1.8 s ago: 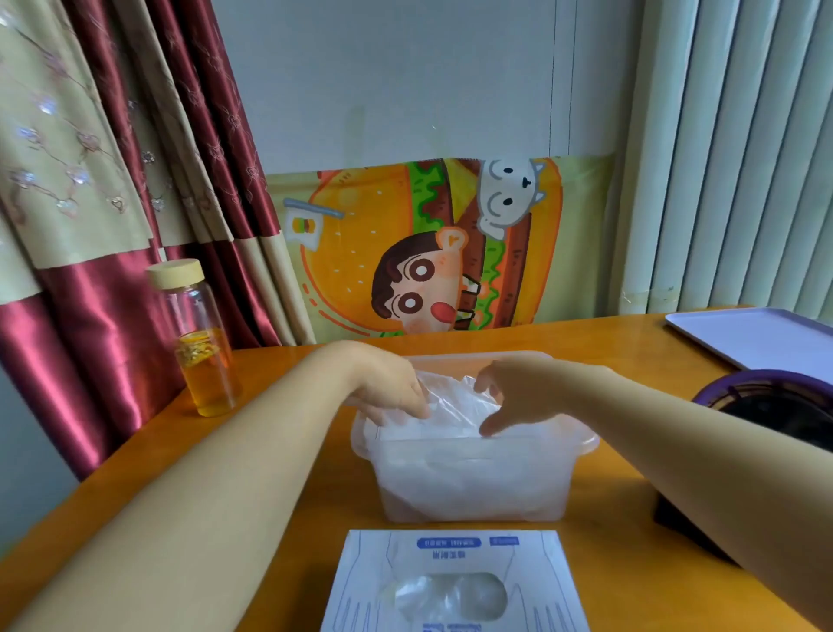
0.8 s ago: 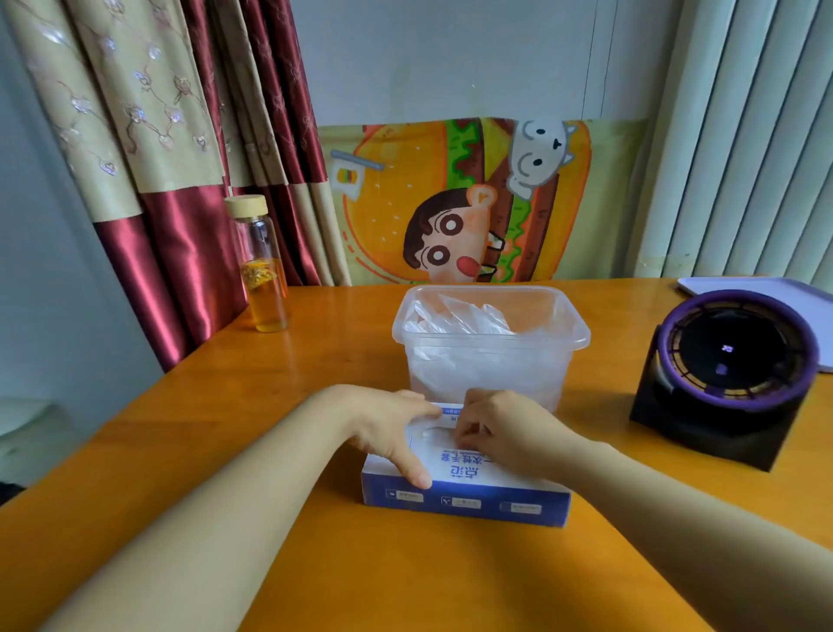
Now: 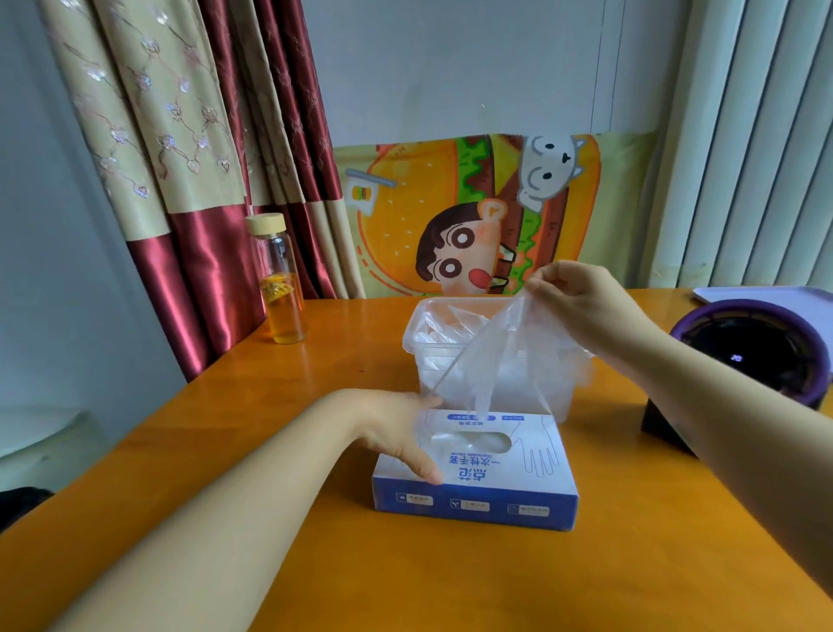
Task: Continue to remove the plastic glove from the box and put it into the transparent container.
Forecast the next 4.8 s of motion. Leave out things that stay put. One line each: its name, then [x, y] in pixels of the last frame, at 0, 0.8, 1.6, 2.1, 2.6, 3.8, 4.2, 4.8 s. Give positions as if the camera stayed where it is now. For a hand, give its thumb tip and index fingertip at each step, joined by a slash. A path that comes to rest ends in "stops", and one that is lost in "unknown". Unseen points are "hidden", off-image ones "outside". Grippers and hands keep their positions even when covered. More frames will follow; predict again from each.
clear plastic glove: [510, 354] [472, 357] [480, 314] [495, 346] [486, 351] [459, 344] [465, 348] [455, 345]
left hand: [454, 476]/[456, 407] [422, 307]/[428, 315] [444, 248]/[455, 231] [448, 346]/[462, 356] [453, 371]/[456, 371] [430, 332]/[439, 333] [436, 329]/[448, 345] [422, 313]/[435, 312]
right hand: [527, 273]/[524, 291] [528, 268]/[534, 310] [532, 313]/[517, 297] [540, 352]/[532, 330] [502, 373]/[493, 347] [490, 340]/[477, 345] [480, 374]/[486, 383] [473, 324]/[463, 328]

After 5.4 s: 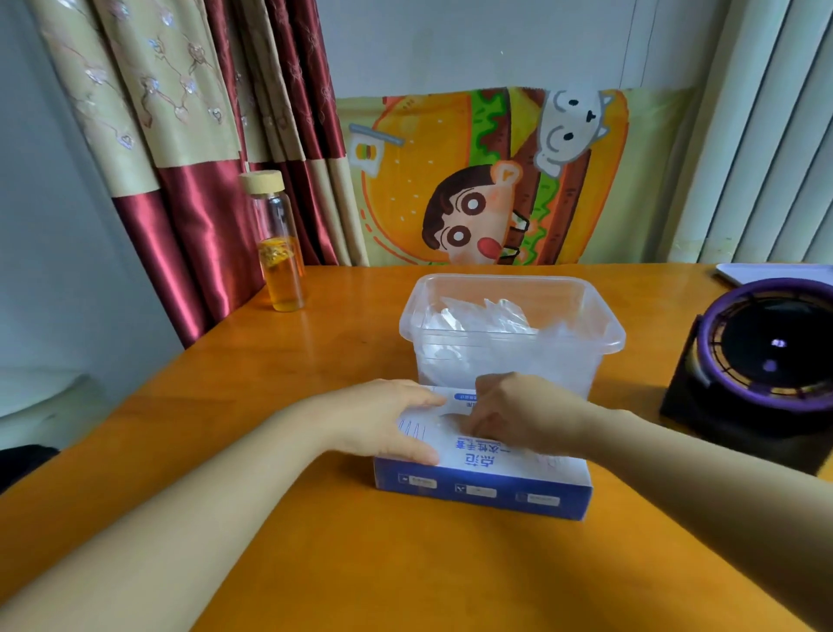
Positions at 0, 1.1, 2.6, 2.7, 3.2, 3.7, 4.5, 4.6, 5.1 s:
clear plastic glove: hidden [546, 342] [495, 321] [502, 322] [496, 331] [476, 327] [495, 304] [497, 301] [481, 336]
left hand: [443, 454]/[451, 389] [528, 351]/[449, 213] [504, 303]/[508, 294] [488, 331]/[487, 320] [475, 348]/[473, 349] [467, 305]/[475, 304] [509, 301]/[512, 264] [532, 316]/[517, 267] [488, 293]/[506, 304]
right hand: [468, 423]/[449, 424] [536, 246]/[522, 274] [537, 316]/[526, 281] [541, 324]/[531, 300] [522, 334]/[514, 304] [507, 378]/[504, 343] [505, 325]/[501, 307] [496, 326]/[498, 311] [487, 350]/[485, 339]

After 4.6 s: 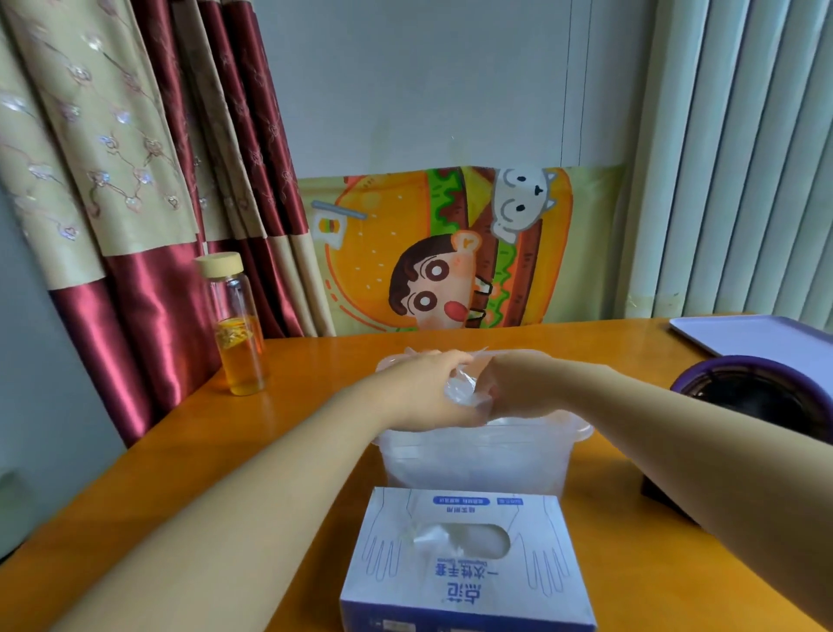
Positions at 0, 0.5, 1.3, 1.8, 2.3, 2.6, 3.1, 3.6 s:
clear plastic glove: [465, 388] [451, 421] [440, 402] hidden hidden hidden hidden hidden
clear plastic glove: hidden hidden hidden hidden [429, 540] [443, 534] [476, 449] [436, 421]
left hand: [501, 409]/[481, 352] [455, 377]/[474, 387] [426, 401]/[414, 394] [419, 558]/[427, 504] [427, 587]/[434, 497] [431, 590]/[438, 508] [460, 498]/[410, 372] [415, 339]/[405, 359]
right hand: [466, 415]/[467, 395] [459, 436]/[457, 420] [474, 402]/[458, 394] [465, 543]/[429, 523] [434, 530]/[429, 531] [437, 489]/[435, 489] [476, 352]/[487, 376] [494, 312]/[479, 333]

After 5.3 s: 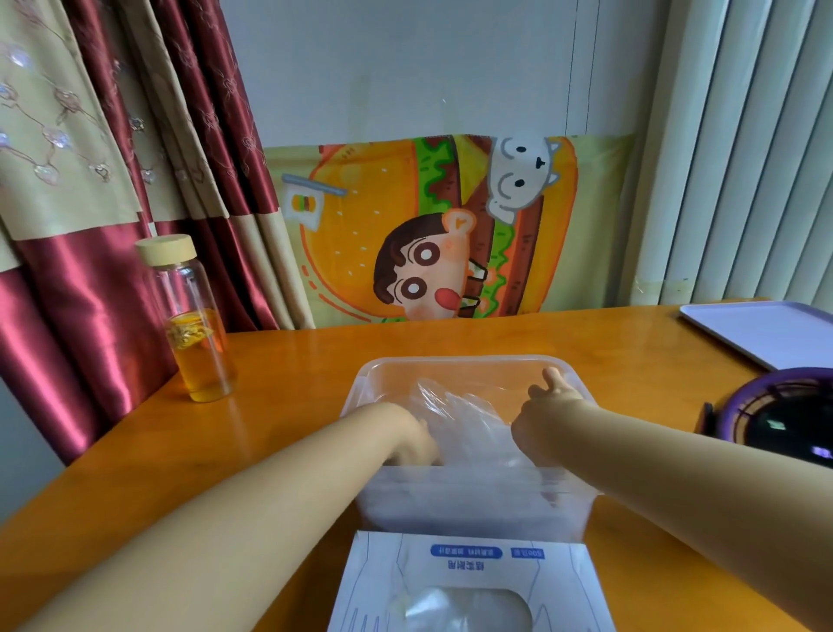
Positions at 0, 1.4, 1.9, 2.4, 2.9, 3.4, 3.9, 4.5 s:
clear plastic glove: [471, 440] [408, 438] [441, 430] [436, 432] [425, 428] [427, 435] hidden hidden
left hand: [414, 472]/[413, 451] [398, 412]/[415, 413] [437, 391]/[452, 342] [386, 411]/[422, 429] [400, 421]/[407, 437] [348, 376]/[334, 394] outside/[432, 537] outside/[433, 551]
right hand: [532, 452]/[525, 423] [433, 468]/[439, 454] [449, 428]/[434, 404] [466, 438]/[481, 447] [436, 418]/[436, 453] [441, 388]/[475, 429] [485, 616]/[434, 595] [422, 580]/[420, 576]

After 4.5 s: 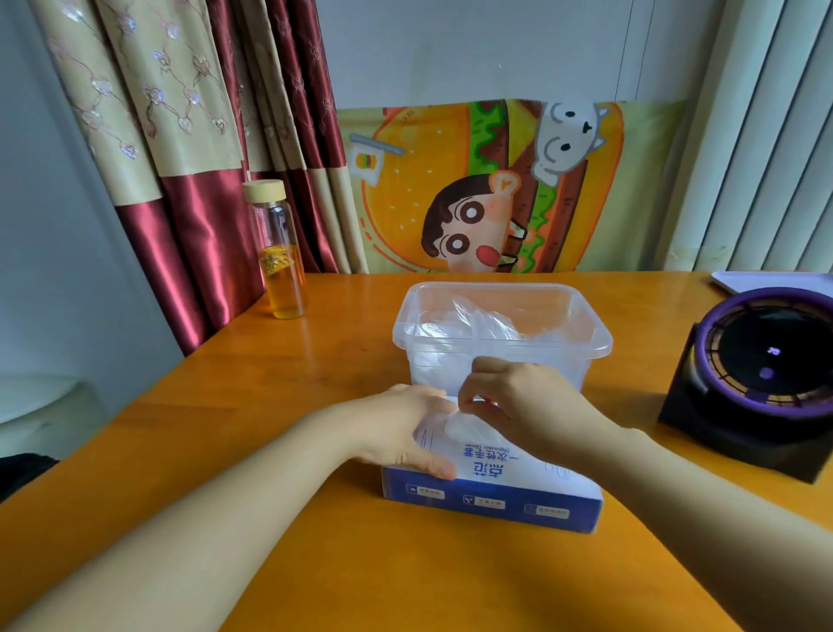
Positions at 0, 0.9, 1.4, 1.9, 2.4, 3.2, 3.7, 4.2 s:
clear plastic glove: [453, 424] [513, 356] [489, 286] [476, 321] [496, 337] [486, 334] [468, 323] [460, 323]
left hand: [466, 469]/[465, 405] [498, 294]/[487, 271] [465, 249]/[455, 233] [457, 231]/[451, 194] [458, 358]/[479, 342] [467, 355]/[475, 339] [430, 331]/[422, 332] [414, 316]/[415, 313]
right hand: [459, 404]/[458, 404] [513, 297]/[492, 304] [537, 291]/[528, 277] [546, 325]/[534, 284] [537, 351]/[529, 330] [499, 366]/[490, 369] [500, 343]/[507, 346] [504, 344]/[485, 342]

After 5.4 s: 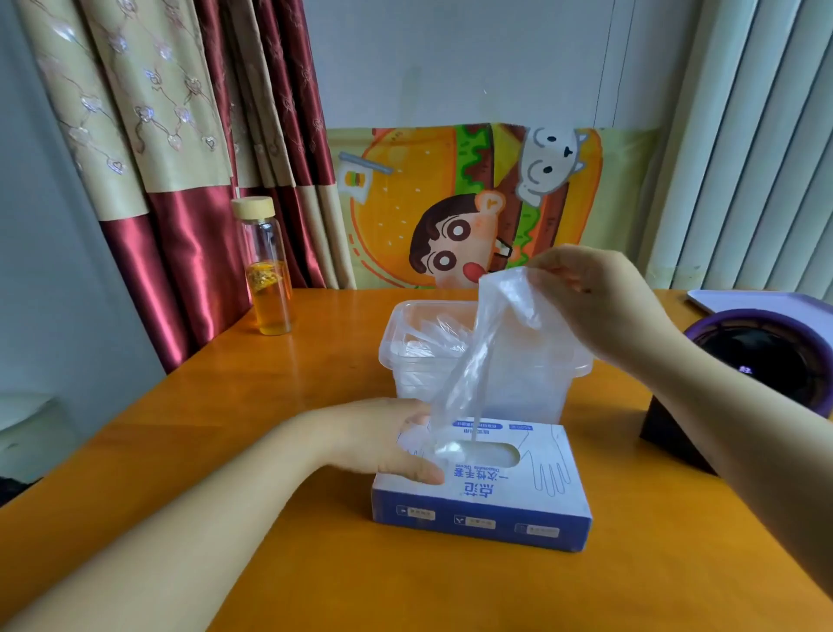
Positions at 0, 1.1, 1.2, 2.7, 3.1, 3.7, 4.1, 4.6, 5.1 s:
clear plastic glove: [501, 345] [476, 405] [474, 389] [484, 353] [478, 367] [463, 358] [444, 355] [464, 347] [464, 347]
left hand: [459, 483]/[455, 417] [441, 376]/[480, 321] [441, 376]/[474, 309] [427, 356]/[446, 362] [422, 375]/[431, 380] [429, 366]/[443, 369] [412, 353]/[417, 351] [401, 323]/[415, 312] [439, 499]/[462, 414]
right hand: [530, 267]/[517, 272] [538, 295]/[535, 310] [531, 296]/[520, 313] [517, 372]/[527, 340] [533, 374]/[532, 357] [479, 398]/[463, 393] [479, 406]/[468, 399] [480, 327]/[464, 323] [478, 461]/[431, 441]

